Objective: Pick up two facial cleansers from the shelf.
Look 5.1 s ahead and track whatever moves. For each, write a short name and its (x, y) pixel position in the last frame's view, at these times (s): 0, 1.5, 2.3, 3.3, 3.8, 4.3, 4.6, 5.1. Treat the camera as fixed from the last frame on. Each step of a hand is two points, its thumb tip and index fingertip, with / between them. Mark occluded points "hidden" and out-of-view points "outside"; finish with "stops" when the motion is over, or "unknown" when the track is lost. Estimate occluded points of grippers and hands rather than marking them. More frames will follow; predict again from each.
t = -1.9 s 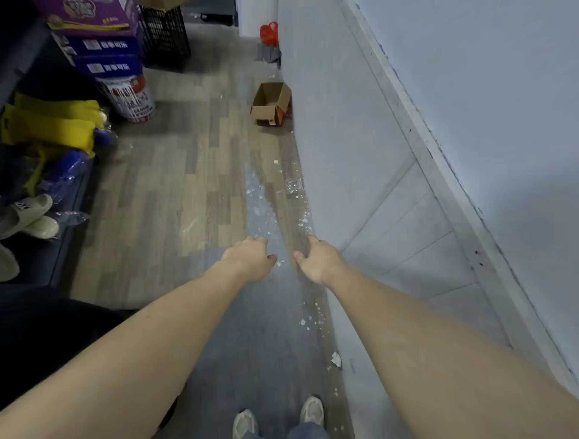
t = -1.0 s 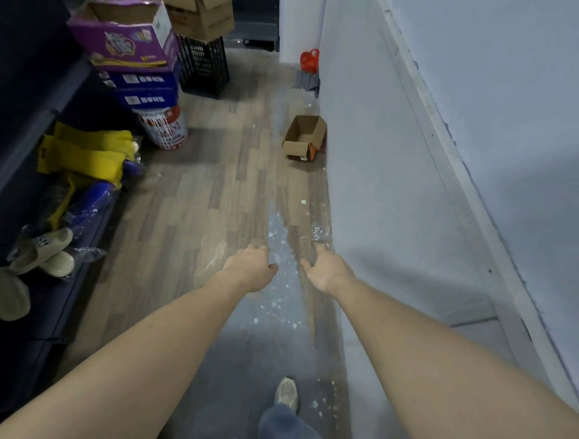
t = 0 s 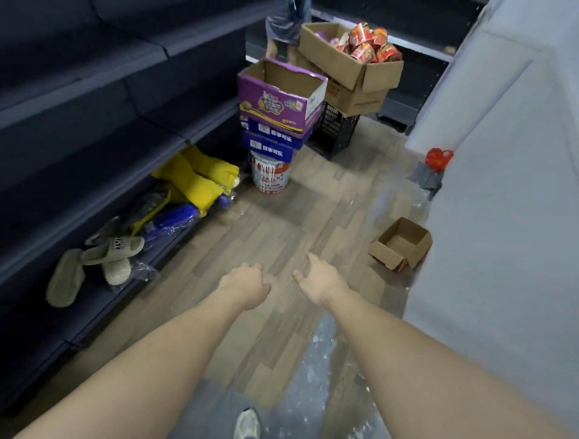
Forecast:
pink and pastel patterned cleanser tube: hidden hidden hidden hidden outside outside (167, 0) (309, 136)
white facial wash tube with blue and pink label: hidden outside outside outside outside outside (230, 19) (350, 139)
left hand: (268, 282)/(257, 268) outside unknown
right hand: (296, 269)/(310, 252) outside outside outside outside outside (218, 45)/(239, 43) (334, 155)/(351, 156)

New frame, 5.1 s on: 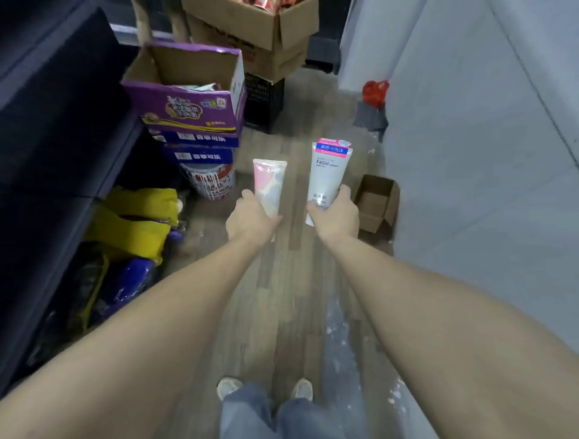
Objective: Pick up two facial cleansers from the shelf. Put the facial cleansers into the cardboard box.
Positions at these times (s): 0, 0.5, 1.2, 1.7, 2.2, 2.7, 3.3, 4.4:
pink and pastel patterned cleanser tube: (269, 189) (330, 214) (325, 176) (333, 140) (328, 98) (304, 68) (302, 42) (182, 50)
white facial wash tube with blue and pink label: (326, 179) (373, 224) (366, 188) (372, 146) (357, 110) (333, 77) (329, 54) (193, 32)
left hand: (282, 215)/(252, 202) (339, 238)/(312, 226) (330, 200)/(310, 188) (339, 161)/(320, 153) (335, 117)/(317, 112) (308, 85)/(294, 81) (309, 57)/(294, 55) (198, 58)/(188, 68)
right hand: (311, 203)/(331, 195) (361, 243)/(376, 231) (356, 206)/(372, 201) (361, 161)/(375, 158) (351, 124)/(358, 123) (328, 90)/(336, 91) (325, 66)/(333, 67) (205, 51)/(203, 44)

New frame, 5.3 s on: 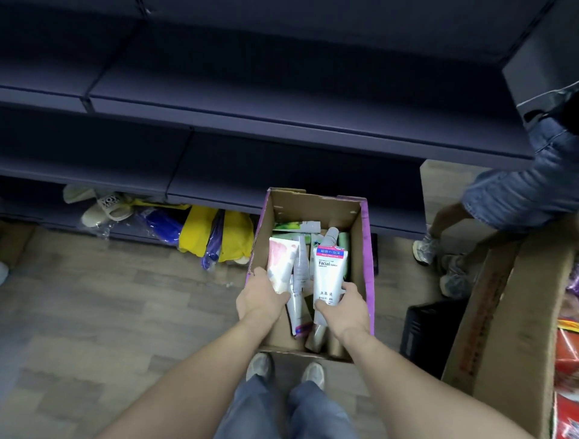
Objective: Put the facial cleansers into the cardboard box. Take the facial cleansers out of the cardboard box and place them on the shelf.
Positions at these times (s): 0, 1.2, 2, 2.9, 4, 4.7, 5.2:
pink and pastel patterned cleanser tube: (281, 265) outside outside outside outside outside outside
white facial wash tube with blue and pink label: (328, 281) outside outside outside outside stops
left hand: (286, 290)/(266, 280) outside outside outside outside outside outside
right hand: (319, 301)/(336, 288) outside outside outside outside outside outside

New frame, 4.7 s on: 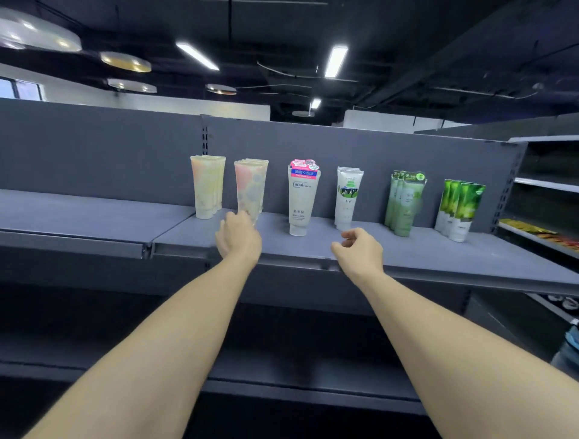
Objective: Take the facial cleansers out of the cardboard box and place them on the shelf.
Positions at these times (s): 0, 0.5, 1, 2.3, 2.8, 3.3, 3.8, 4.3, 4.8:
left hand: (248, 227)/(244, 223) (333, 358)/(319, 353) outside outside outside outside outside outside outside
right hand: (337, 243)/(342, 235) (375, 346)/(387, 322) outside outside outside outside outside outside outside

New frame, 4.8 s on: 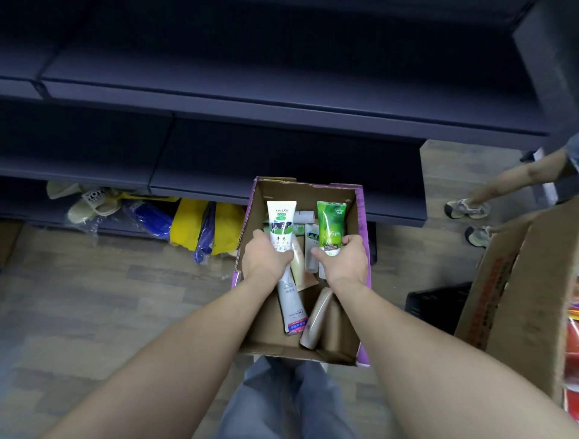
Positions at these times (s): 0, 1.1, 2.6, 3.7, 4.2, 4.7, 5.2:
white cleanser tube with cow picture: (281, 226) outside hidden outside outside stops
bright green and white cleanser tube: (331, 229) outside hidden hidden hidden hidden hidden
left hand: (292, 252)/(269, 242) outside outside outside outside outside outside
right hand: (314, 247)/(343, 240) outside unknown

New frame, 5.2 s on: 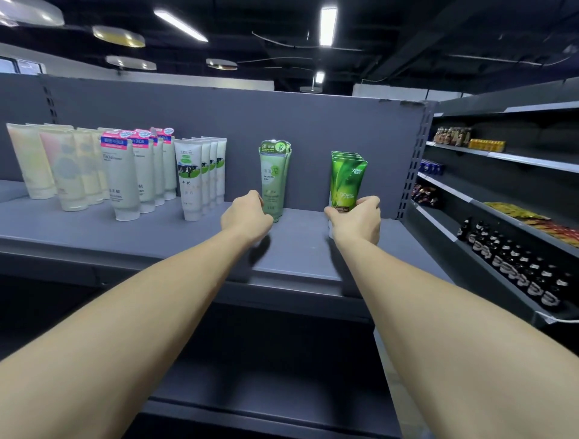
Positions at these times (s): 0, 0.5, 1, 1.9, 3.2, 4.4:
bright green and white cleanser tube: (346, 191) (344, 190) (328, 204) hidden hidden hidden
left hand: (262, 213)/(258, 203) (245, 219)/(244, 208) (206, 236)/(192, 242) outside/(147, 431) outside outside
right hand: (330, 208)/(359, 205) (325, 208)/(361, 206) (264, 218)/(281, 216) (171, 438)/(207, 409) outside outside

